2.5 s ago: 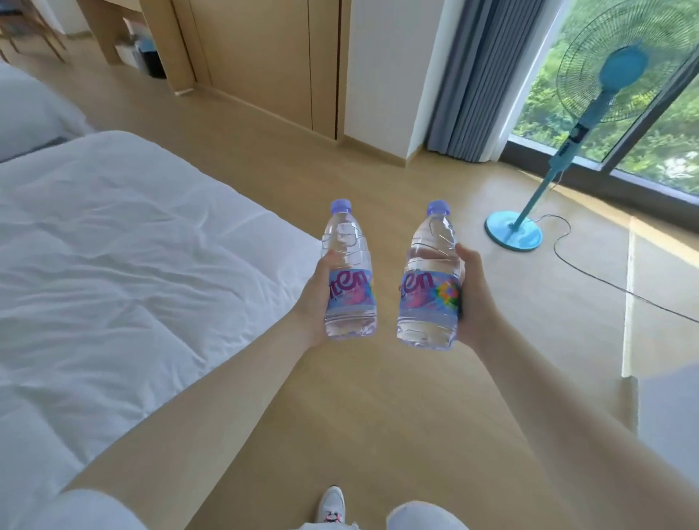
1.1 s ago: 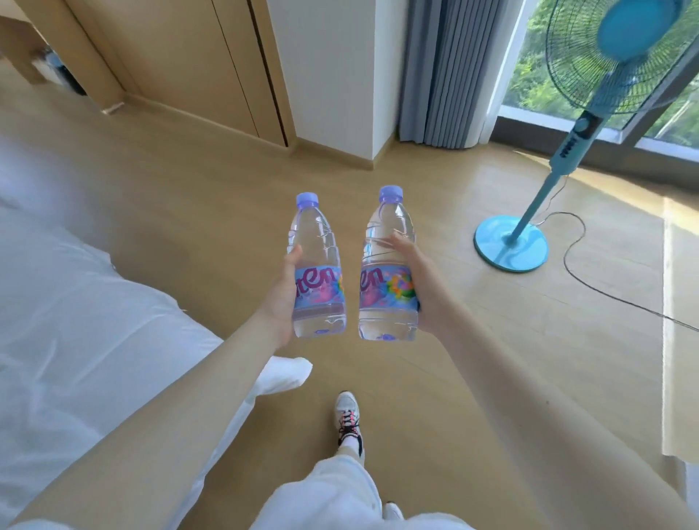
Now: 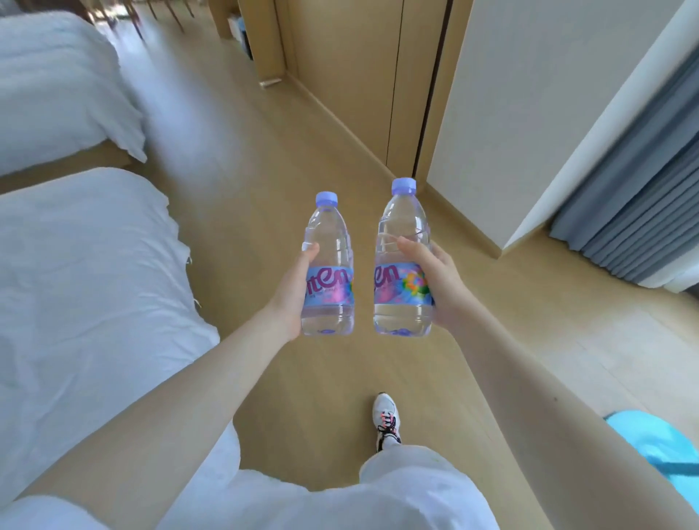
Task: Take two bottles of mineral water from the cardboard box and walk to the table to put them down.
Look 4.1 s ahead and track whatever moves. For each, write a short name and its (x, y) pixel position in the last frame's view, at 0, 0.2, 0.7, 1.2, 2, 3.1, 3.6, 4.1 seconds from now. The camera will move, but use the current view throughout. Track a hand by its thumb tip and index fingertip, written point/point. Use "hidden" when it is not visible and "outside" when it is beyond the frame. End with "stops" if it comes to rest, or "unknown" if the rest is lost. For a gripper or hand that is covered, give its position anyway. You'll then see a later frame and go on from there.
clear water bottle with purple cap: (328, 267) (335, 208) (291, 155) (215, 75) (184, 27) outside outside outside
clear water bottle with purple cap: (402, 261) (396, 195) (341, 144) (265, 67) (218, 18) outside outside outside
left hand: (319, 244)/(343, 272) (326, 188)/(347, 215) (282, 139)/(303, 159) (203, 60)/(227, 77) (176, 14)/(195, 33) outside outside outside
right hand: (391, 243)/(391, 241) (388, 177)/(383, 182) (330, 125)/(328, 138) (251, 44)/(256, 65) outside/(210, 20) outside outside outside

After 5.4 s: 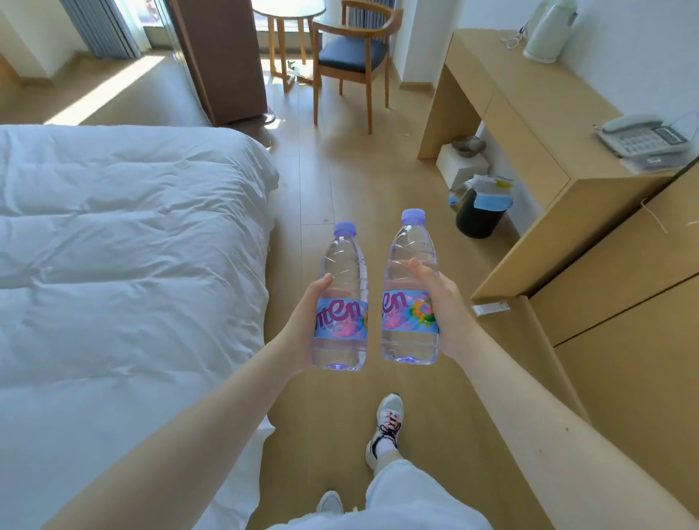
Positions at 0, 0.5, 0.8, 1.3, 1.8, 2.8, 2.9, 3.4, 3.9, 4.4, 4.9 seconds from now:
clear water bottle with purple cap: (341, 299) (384, 173) (424, 152) (492, 118) (509, 69) (557, 40) (565, 43) (611, 42) (624, 59) (623, 76) (624, 79)
clear water bottle with purple cap: (410, 291) (439, 172) (478, 153) (541, 124) (551, 71) (586, 45) (593, 45) (622, 47) (637, 66) (640, 87) (637, 90)
left hand: (334, 281)/(356, 305) (380, 157)/(401, 174) (422, 135)/(438, 156) (498, 100)/(500, 126) (513, 54)/(516, 73) (574, 21)/(559, 49) (580, 28)/(567, 49) (618, 37)/(617, 40) (624, 60)/(630, 54) (622, 77)/(630, 71) (620, 81)/(633, 73)
right hand: (406, 266)/(398, 270) (444, 144)/(425, 159) (481, 127)/(464, 142) (546, 106)/(533, 117) (555, 47)/(550, 67) (594, 30)/(589, 39) (603, 27)/(596, 40) (628, 32)/(633, 42) (630, 59)/(648, 64) (631, 81)/(656, 83) (627, 85)/(652, 86)

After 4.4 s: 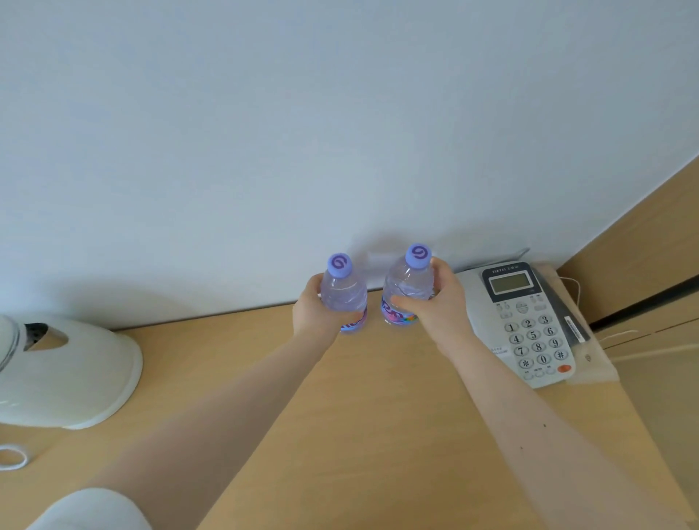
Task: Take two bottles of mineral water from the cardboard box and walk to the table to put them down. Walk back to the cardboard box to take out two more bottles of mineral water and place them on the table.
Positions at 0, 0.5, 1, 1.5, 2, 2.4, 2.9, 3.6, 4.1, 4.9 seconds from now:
left hand: (360, 305)/(339, 279) (367, 311)/(344, 275) (347, 329)/(320, 283) (428, 384)/(421, 363) outside outside outside outside outside outside
right hand: (391, 300)/(413, 264) (392, 307)/(413, 268) (397, 318)/(437, 276) (507, 380)/(523, 351) outside outside outside unknown

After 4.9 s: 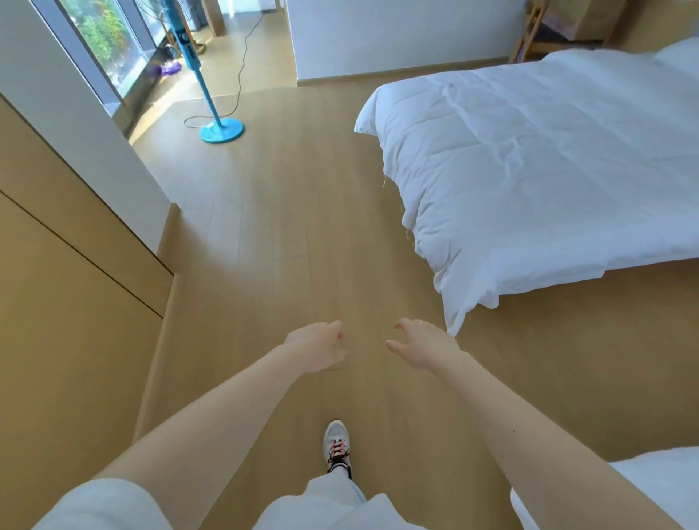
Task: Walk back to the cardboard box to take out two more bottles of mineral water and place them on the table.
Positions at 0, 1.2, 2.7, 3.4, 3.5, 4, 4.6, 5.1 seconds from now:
left hand: (349, 348)/(341, 335) (267, 152)/(264, 152) (254, 76)/(254, 79) (267, 49)/(265, 52) (269, 47)/(267, 50) (288, 34)/(289, 38) (298, 20)/(299, 23) (317, 4)/(318, 7)
right hand: (386, 337)/(394, 321) (285, 150)/(292, 148) (267, 69)/(275, 72) (282, 45)/(288, 49) (285, 43)/(291, 48) (300, 32)/(307, 37) (308, 16)/(315, 20) (328, 2)/(333, 7)

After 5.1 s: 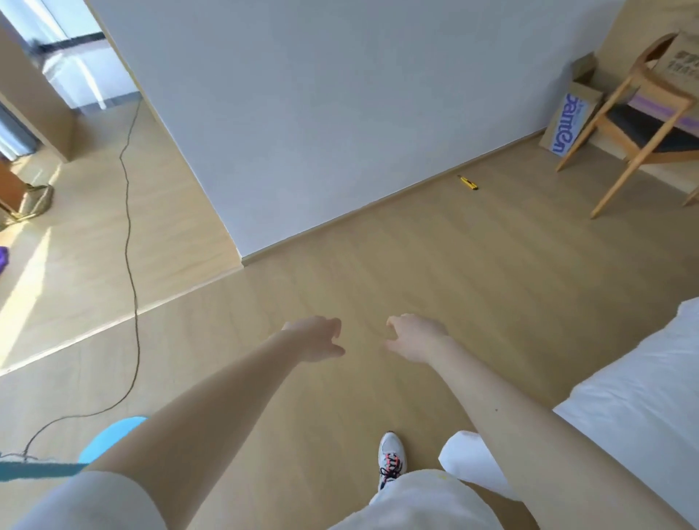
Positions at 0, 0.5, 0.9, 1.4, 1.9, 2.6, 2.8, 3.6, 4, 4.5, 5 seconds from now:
left hand: (343, 347)/(336, 331) (415, 271)/(408, 262) (460, 223)/(456, 218) (481, 167)/(481, 165) (544, 147)/(542, 147) (634, 118)/(630, 119) (649, 120)/(648, 122) (662, 69)/(655, 72) (686, 45)/(680, 47) outside outside
right hand: (381, 337)/(390, 324) (448, 272)/(457, 268) (486, 227)/(497, 229) (506, 163)/(517, 168) (574, 143)/(579, 149) (661, 124)/(665, 132) (677, 124)/(681, 132) (688, 63)/(694, 71) outside outside outside

